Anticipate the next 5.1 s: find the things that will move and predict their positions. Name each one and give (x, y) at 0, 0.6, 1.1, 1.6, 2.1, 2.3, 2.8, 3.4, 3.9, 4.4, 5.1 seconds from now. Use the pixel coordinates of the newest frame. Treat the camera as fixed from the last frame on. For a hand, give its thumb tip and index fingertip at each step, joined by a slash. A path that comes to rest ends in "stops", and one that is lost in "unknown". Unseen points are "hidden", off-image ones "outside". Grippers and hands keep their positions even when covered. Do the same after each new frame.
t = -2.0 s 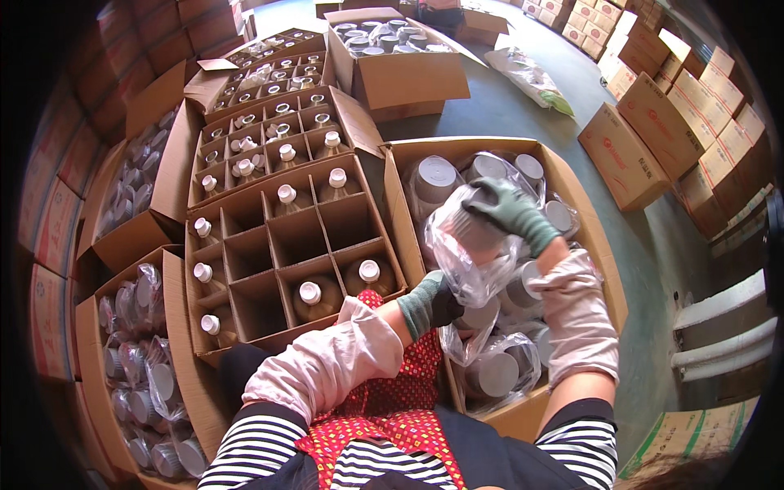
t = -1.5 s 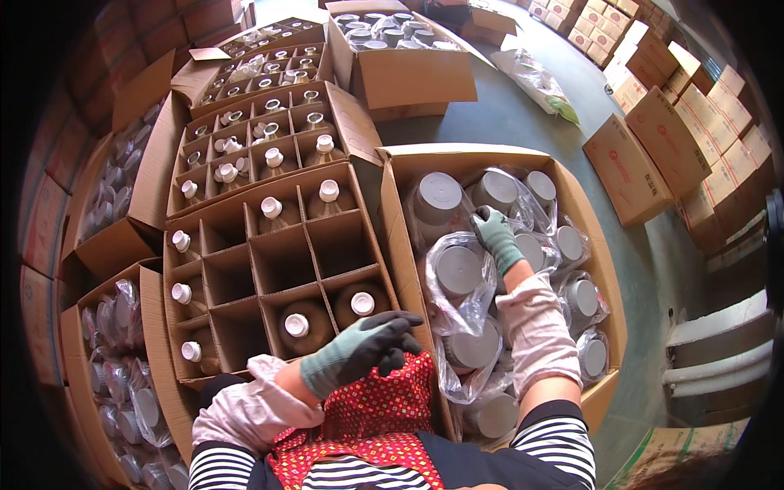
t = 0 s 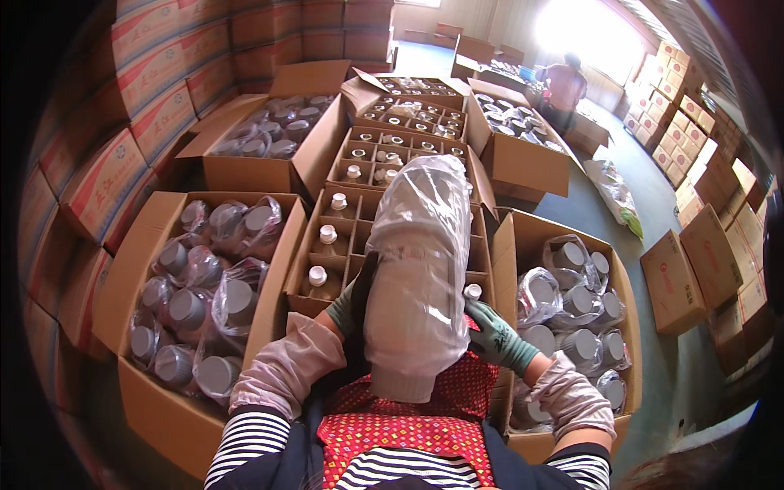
beige thermos shell: (416, 288) (404, 301) (382, 306) (403, 320) (402, 292) (400, 286) (402, 295) (408, 281) (408, 281) (408, 281) (404, 296)
clear plastic bag: (419, 233) (403, 230) (488, 175) (434, 218) stops
round gray thermos base cap: (426, 184) (418, 192) (380, 211) (402, 239) (403, 233) (399, 232) (404, 230) (402, 167) (375, 208) (310, 191) (291, 221)
silvered glass thermos liner: (423, 218) (423, 218) (423, 218) (423, 218) (423, 218) (423, 218) (423, 218) (423, 218) (420, 215) (394, 145) (412, 172)
left hand: (382, 258)/(409, 259) (342, 240)/(392, 243) (378, 245)/(415, 252) (382, 280)/(399, 268) (307, 218)/(354, 219) (336, 204)/(380, 207) (304, 207)/(350, 203) (390, 197)/(368, 136) (361, 218)/(376, 216) (342, 185)/(364, 173) (302, 206)/(317, 189)
right hand: (466, 344)/(459, 325) (494, 168)/(484, 169) (513, 274)/(510, 258) (393, 255)/(407, 230) (440, 243)/(433, 217) (424, 222)/(420, 187) (449, 227)/(440, 203) (418, 174)/(411, 155) (422, 224)/(429, 206) (445, 194)/(453, 164) (452, 231)/(458, 204)

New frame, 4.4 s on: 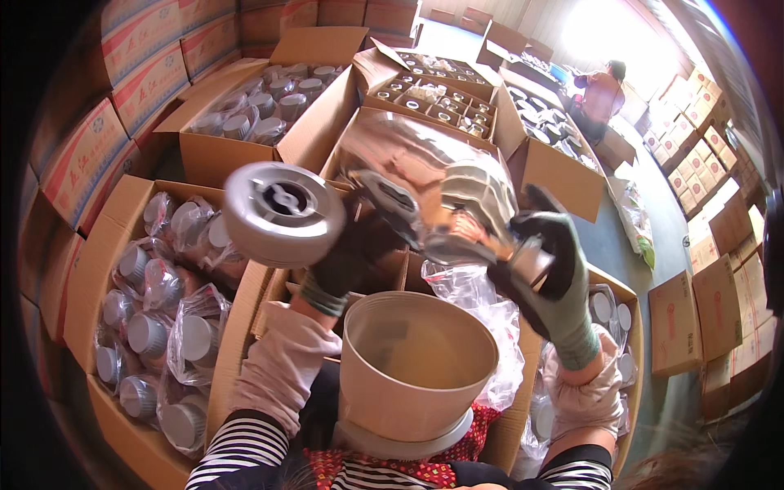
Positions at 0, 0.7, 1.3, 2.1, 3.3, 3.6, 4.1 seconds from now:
beige thermos shell: (414, 386) (405, 405) (400, 401) (404, 401) (401, 394) (396, 385) (406, 367)
round gray thermos base cap: (283, 213) (242, 286) (245, 227) (424, 293) (421, 295) (410, 283) (426, 275)
silvered glass thermos liner: (429, 190) (449, 253) (405, 322) hidden hidden hidden hidden
left hand: (331, 208)/(367, 191) (257, 267)/(285, 231) (232, 236)/(265, 209) (378, 322)/(378, 228) (311, 269)/(380, 250) (308, 247)/(373, 234) (402, 276)/(413, 228)
right hand: (493, 270)/(517, 223) (485, 311)/(503, 273) (439, 360)/(398, 301) (511, 304)/(474, 265) (514, 357)/(481, 284) (500, 319)/(485, 264) (487, 265)/(469, 243)

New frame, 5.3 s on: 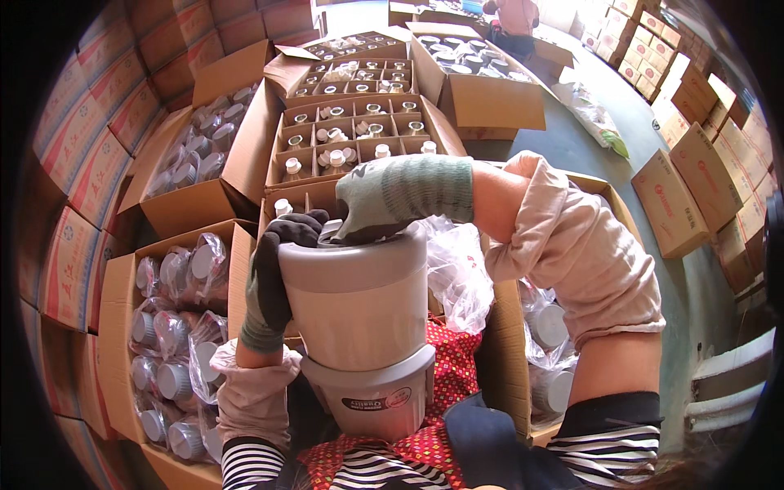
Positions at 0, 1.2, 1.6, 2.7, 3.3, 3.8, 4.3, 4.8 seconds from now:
beige thermos shell: (365, 349) (364, 320) (364, 320) (373, 328) (182, 318) (172, 318) (175, 317) (190, 315)
clear plastic bag: (457, 269) (325, 169) (320, 199) (370, 263) (121, 303) (175, 352) (173, 346) (185, 317)
round gray thermos base cap: (352, 257) (341, 227) (341, 227) (368, 205) hidden hidden hidden hidden
left hand: (267, 234)/(310, 238) (302, 194)/(306, 184) (259, 238)/(267, 218) (349, 291)/(372, 283) (143, 304)/(158, 293) (174, 303)/(179, 303) (163, 309)/(165, 308) (177, 304)/(169, 286)
right hand: (329, 246)/(355, 217) (387, 184)/(380, 174) (413, 207)/(410, 187) (418, 411)/(421, 372) (185, 308)/(195, 302) (179, 306)/(204, 314) (197, 310)/(208, 324) (223, 337)/(239, 341)

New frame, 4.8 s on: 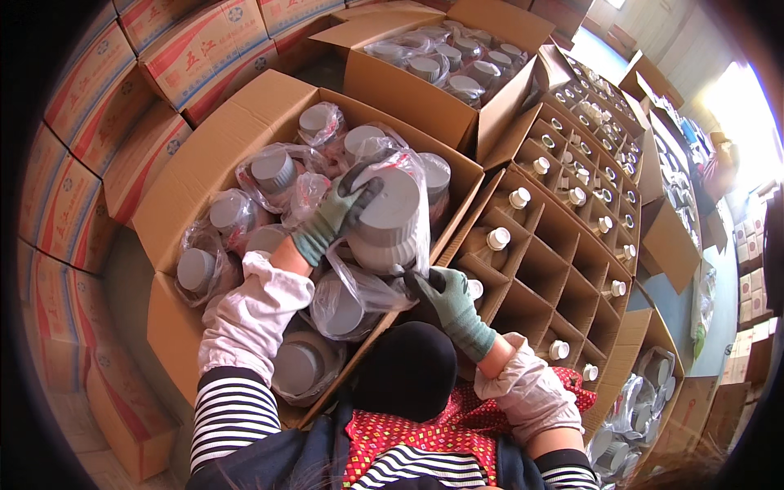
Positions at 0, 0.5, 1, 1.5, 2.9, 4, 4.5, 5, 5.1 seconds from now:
beige thermos shell: (387, 223) (392, 240) (384, 240) (384, 245) (359, 306) stops
pink thermos shell: (432, 180) (432, 180) (432, 180) (432, 193) (459, 152) (620, 468) (542, 420) (569, 448) (586, 456)
clear plastic bag: (392, 227) (395, 238) (381, 237) (380, 253) (354, 314) stops
clear plastic bag: (434, 187) (434, 187) (434, 187) (429, 209) (449, 201) (670, 429) (708, 305) (677, 355) (668, 369)
round gray thermos base cap: hidden hidden hidden hidden hidden (680, 356) (596, 295) (614, 351) (613, 355)
left hand: (371, 194)/(383, 172) (398, 229)/(397, 210) (383, 204)/(381, 193) (393, 214)/(389, 198) (372, 139)/(361, 124) (518, 347)/(532, 308) (548, 356)/(564, 355) (538, 329)/(551, 333) (584, 312)/(595, 315)
right hand: (406, 275)/(412, 286) (399, 263)/(413, 257) (364, 249)/(395, 222) (368, 279)/(358, 226) (437, 255)/(433, 235) (718, 431)/(716, 405) (632, 348)/(638, 339) (621, 398)/(640, 368) (612, 398)/(633, 371)

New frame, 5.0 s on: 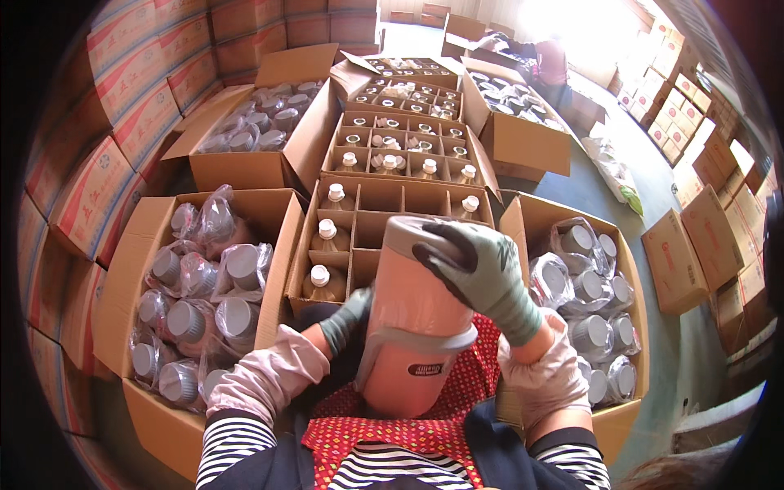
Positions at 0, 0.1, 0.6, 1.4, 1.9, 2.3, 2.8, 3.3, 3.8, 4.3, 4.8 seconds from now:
pink thermos shell: (414, 328) (413, 321) (399, 269) (405, 264) (405, 264) (405, 264) (405, 264) (407, 272) (408, 285) (409, 318) (395, 292)
clear plastic bag: (471, 236) (461, 258) stops
round gray thermos base cap: (431, 238) (416, 238) (411, 237) (395, 180) (359, 197) (374, 189) (324, 168) (281, 164) (292, 242) (317, 259) (381, 167)
silvered glass thermos liner: hidden hidden hidden hidden hidden (500, 259) (434, 143) (417, 145) (404, 205) (396, 250) hidden
left hand: (369, 267)/(399, 267) (373, 226)/(410, 227) (311, 195)/(354, 193) (364, 184)/(355, 134) (341, 208)/(359, 200) (363, 198)/(384, 191) (354, 165)/(388, 151) (312, 158)/(340, 151) (344, 201)/(366, 193) (357, 225)/(374, 210) (345, 180)/(329, 149)
right hand: (423, 256)/(427, 224) (404, 260)/(414, 229) (453, 219)/(454, 181) (448, 218)/(446, 193) (467, 307)/(472, 283) (503, 250)/(517, 232) (483, 175)/(505, 146) (456, 196)/(475, 161) (437, 203)/(414, 175) (404, 257)/(398, 238) (425, 180)/(423, 145)

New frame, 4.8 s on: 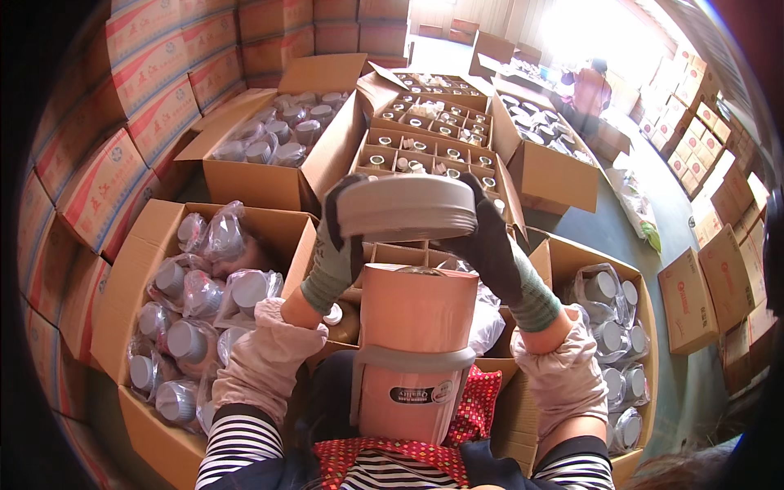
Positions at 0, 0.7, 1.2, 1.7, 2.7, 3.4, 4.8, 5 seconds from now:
pink thermos shell: (413, 353) (413, 342) (416, 335) (416, 336) (391, 344) (388, 348) (406, 340) (411, 337)
clear plastic bag: (485, 312) (485, 312) (485, 312) (485, 312) (485, 312) (464, 312) (419, 283) (408, 305)
round gray thermos base cap: (407, 207) (422, 256) (420, 255) (421, 254) (386, 263) (393, 263) (428, 247) (415, 269)
left hand: (364, 220)/(347, 180) (374, 247)/(392, 230) (346, 223)/(378, 221) (344, 227)/(380, 220) (350, 240)/(367, 252) (403, 220)/(410, 214) (358, 393)/(365, 368) (374, 413)/(382, 399)
right hand: (458, 231)/(457, 185) (474, 257)/(463, 239) (507, 252)/(484, 215) (501, 255)/(484, 222) (446, 255)/(435, 230) (454, 257)/(455, 246) (438, 446)/(453, 408) (438, 422)/(462, 380)

